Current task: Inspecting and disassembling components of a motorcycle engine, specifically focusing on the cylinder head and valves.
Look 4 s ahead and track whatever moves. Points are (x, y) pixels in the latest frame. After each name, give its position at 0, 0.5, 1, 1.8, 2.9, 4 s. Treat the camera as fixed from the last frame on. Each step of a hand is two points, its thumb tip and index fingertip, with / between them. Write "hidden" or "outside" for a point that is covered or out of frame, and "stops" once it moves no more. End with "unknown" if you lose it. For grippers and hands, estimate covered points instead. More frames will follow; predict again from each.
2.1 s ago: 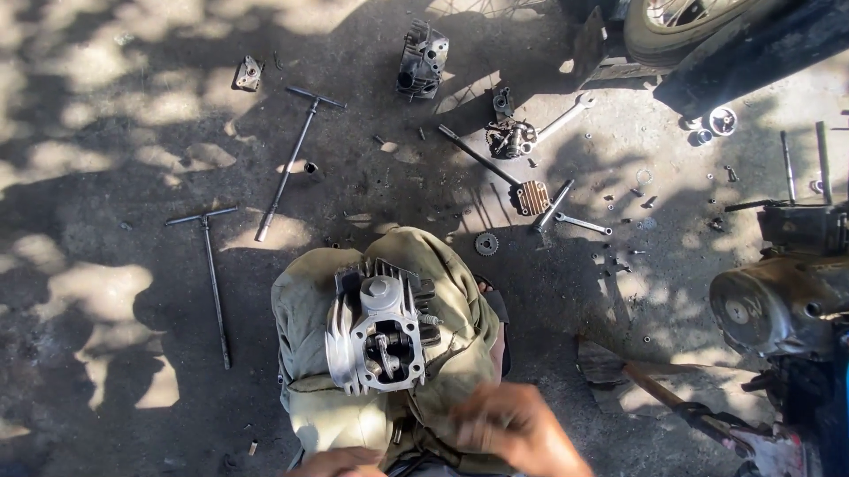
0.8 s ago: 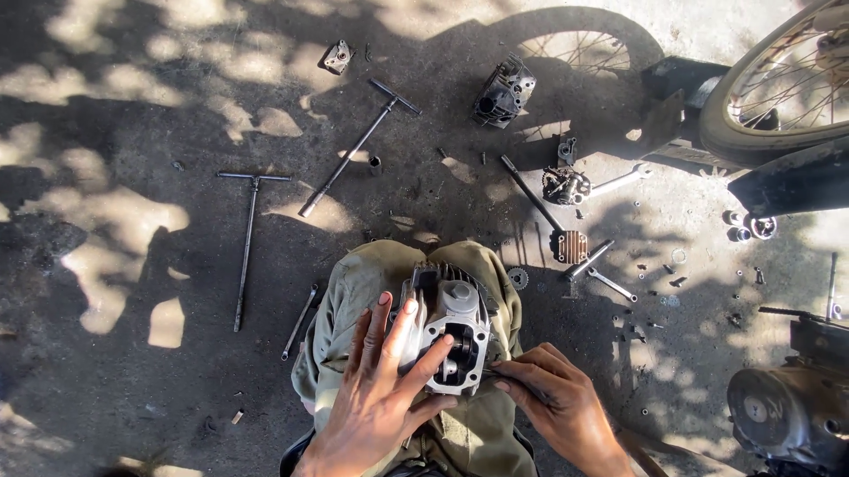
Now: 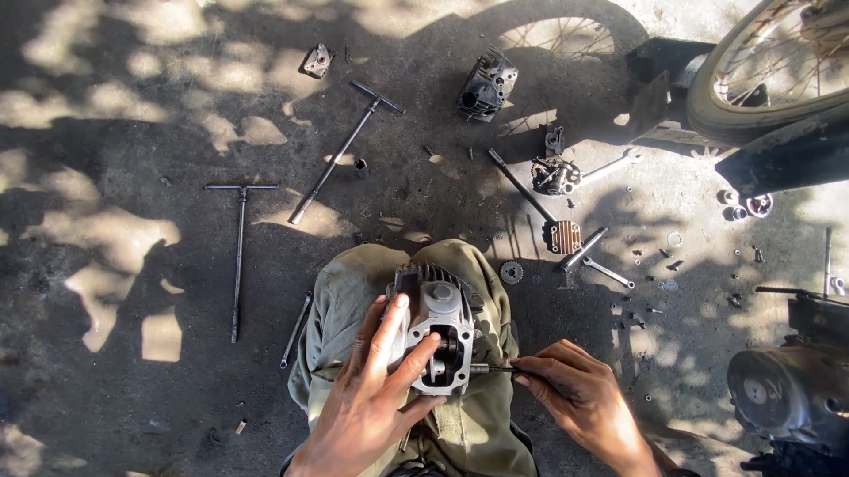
long thin dark bolt: (511, 370) (494, 375) hidden hidden hidden (537, 400)
short steel rocker shaft: (479, 368) (475, 371) (516, 425) (497, 434) hidden (508, 383)
left hand: (440, 397)/(439, 340) (437, 397)/(434, 335) (425, 432)/(410, 366) (428, 458)/(427, 460) (443, 408)/(451, 364) (407, 356)/(417, 340)
right hand: (517, 384)/(511, 366) (472, 395)/(468, 354) (525, 438)/(519, 427) (494, 448)/(485, 425) (461, 419)/(466, 404) (515, 401)/(511, 375)

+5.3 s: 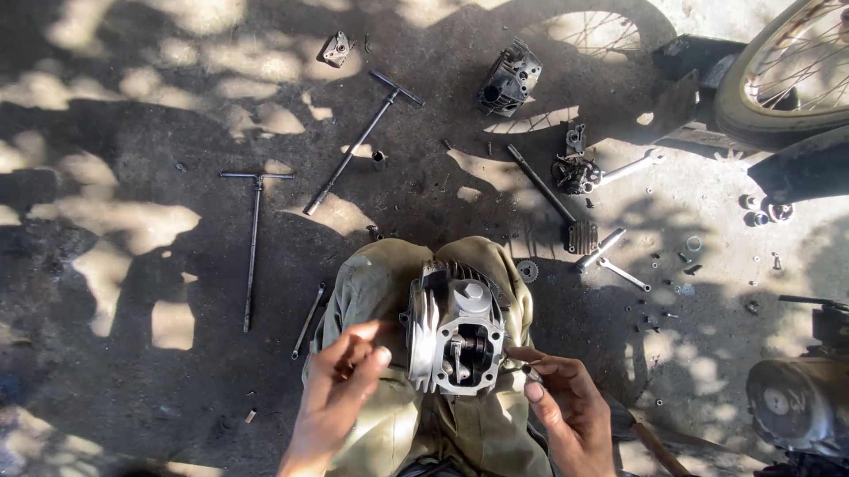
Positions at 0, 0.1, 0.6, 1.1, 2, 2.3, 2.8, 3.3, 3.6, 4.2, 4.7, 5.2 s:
silver finned cylinder head: (456, 331) (455, 329) (458, 330) (455, 329) (453, 329) (464, 320) (470, 321) (466, 323) (463, 319) (462, 310) (455, 322) (457, 320)
short steel rocker shaft: (527, 371) (526, 367) (519, 367) (523, 362) (518, 354) (521, 364) (489, 431) (435, 439) (434, 435) (442, 429) (442, 438) (442, 447)
steel rocker arm: hidden hidden (375, 358) (374, 359) (366, 369) (394, 366) (437, 363) (475, 360) (473, 360) (469, 358) (465, 357) hidden
left hand: (381, 356)/(393, 341) (392, 362)/(400, 366) (412, 357)/(419, 330) (398, 361)/(407, 356) (385, 379)/(394, 346) (478, 366)/(492, 346) (492, 377)/(503, 358) (444, 364)/(481, 337) (441, 361)/(469, 352) (460, 354)/(472, 341) (459, 378)/(451, 395) (475, 374)/(470, 379)
right hand: (533, 386)/(532, 376) (525, 382)/(527, 372) (522, 381)/(520, 368) (524, 377)/(523, 366) (518, 370)/(518, 363) (521, 376)/(522, 365) (492, 443)/(495, 427) (448, 445)/(450, 431) (449, 444)/(451, 427) (452, 439)/(453, 419) (454, 449)/(451, 417) (453, 451)/(450, 437)

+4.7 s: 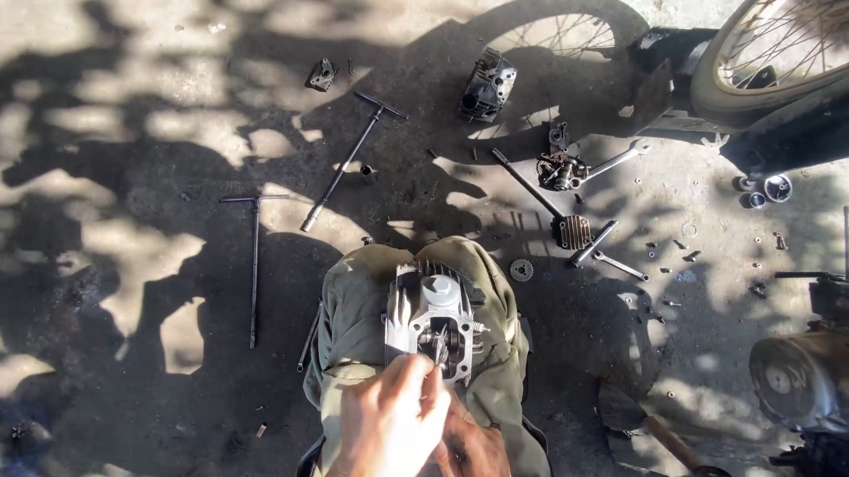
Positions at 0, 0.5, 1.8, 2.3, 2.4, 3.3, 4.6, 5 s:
short steel rocker shaft: (429, 433) (430, 442) hidden (492, 447) hidden hidden hidden hidden
steel rocker arm: (439, 350) hidden (442, 349) (417, 361) (416, 361) (434, 350) (431, 351) (444, 353)
left hand: (434, 370)/(427, 387) (450, 366)/(447, 371) (441, 368)/(438, 376) (411, 380)/(417, 386) (412, 379)/(417, 384) (438, 373)/(433, 383) (431, 374)/(427, 379) (449, 373)/(442, 379)
right hand: (441, 443)/(440, 413) (440, 446)/(438, 433) (434, 437)/(430, 424) (494, 467)/(479, 432) (477, 453)/(469, 443) (438, 409)/(441, 392) (431, 416)/(439, 392) (438, 426)/(441, 395)

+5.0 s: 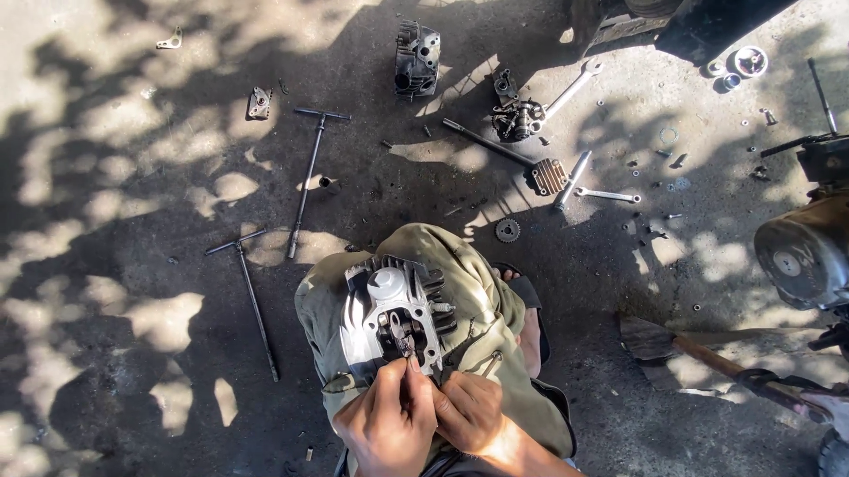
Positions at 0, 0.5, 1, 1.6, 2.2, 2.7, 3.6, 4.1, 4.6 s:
silver finned cylinder head: (393, 318) (394, 313) (390, 315) (384, 315) (388, 317) (390, 312) (390, 312) (380, 317) (367, 325)
long thin dark bolt: (490, 366) (492, 363) hidden hidden (481, 346) (486, 341) (469, 344) stops
short steel rocker shaft: hidden hidden hidden (513, 328) (451, 346) stops
left hand: (411, 358)/(409, 366) (419, 358)/(409, 352) (420, 360)/(417, 344) (424, 354)/(422, 342) (418, 361)/(416, 346) (415, 360)/(411, 349) (416, 357)/(415, 351) (411, 353)/(410, 365) (403, 353)/(405, 379)
right hand: (423, 411)/(424, 380) (429, 401)/(424, 381) (428, 396)/(424, 381) (515, 337)/(509, 309) (464, 358)/(459, 342) (463, 354)/(460, 336) (455, 356)/(442, 338) stops

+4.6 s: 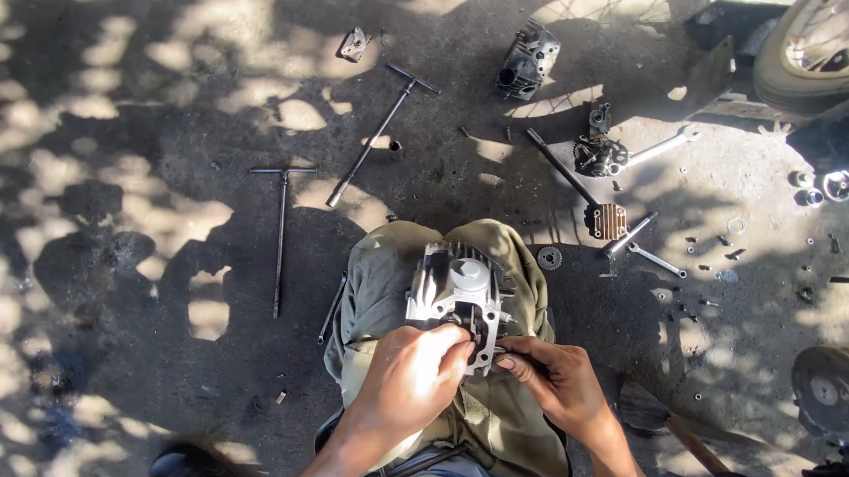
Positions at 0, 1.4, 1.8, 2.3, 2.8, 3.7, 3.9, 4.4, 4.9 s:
left hand: (466, 341)/(457, 367) (465, 344)/(461, 360) (469, 344)/(469, 351) (473, 344)/(471, 353) (476, 387)/(461, 340) (464, 375)/(458, 328) stops

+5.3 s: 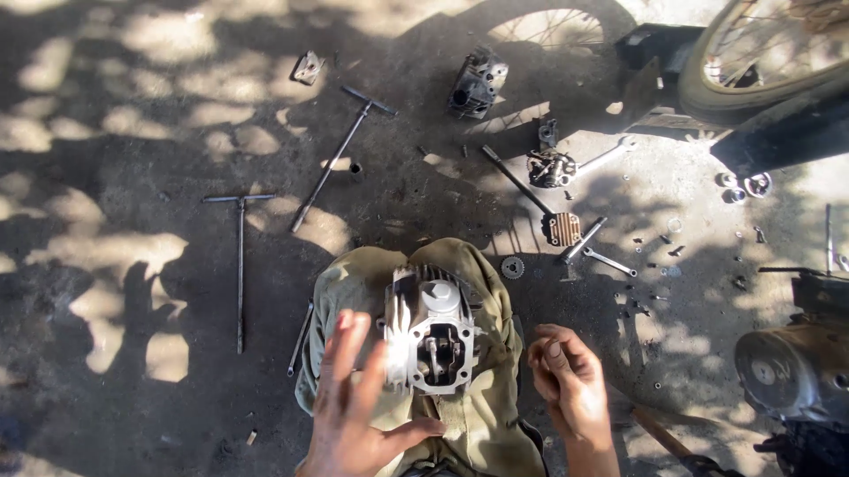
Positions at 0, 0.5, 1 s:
silver finned cylinder head: (430, 331) (439, 321) (424, 312)
long thin dark bolt: (507, 384) (525, 398) (549, 304)
left hand: (449, 425)/(393, 346) (485, 344)/(421, 294) (445, 342)/(401, 270)
right hand: (545, 349)/(532, 334) (544, 382)/(549, 357) (561, 282)/(558, 266)

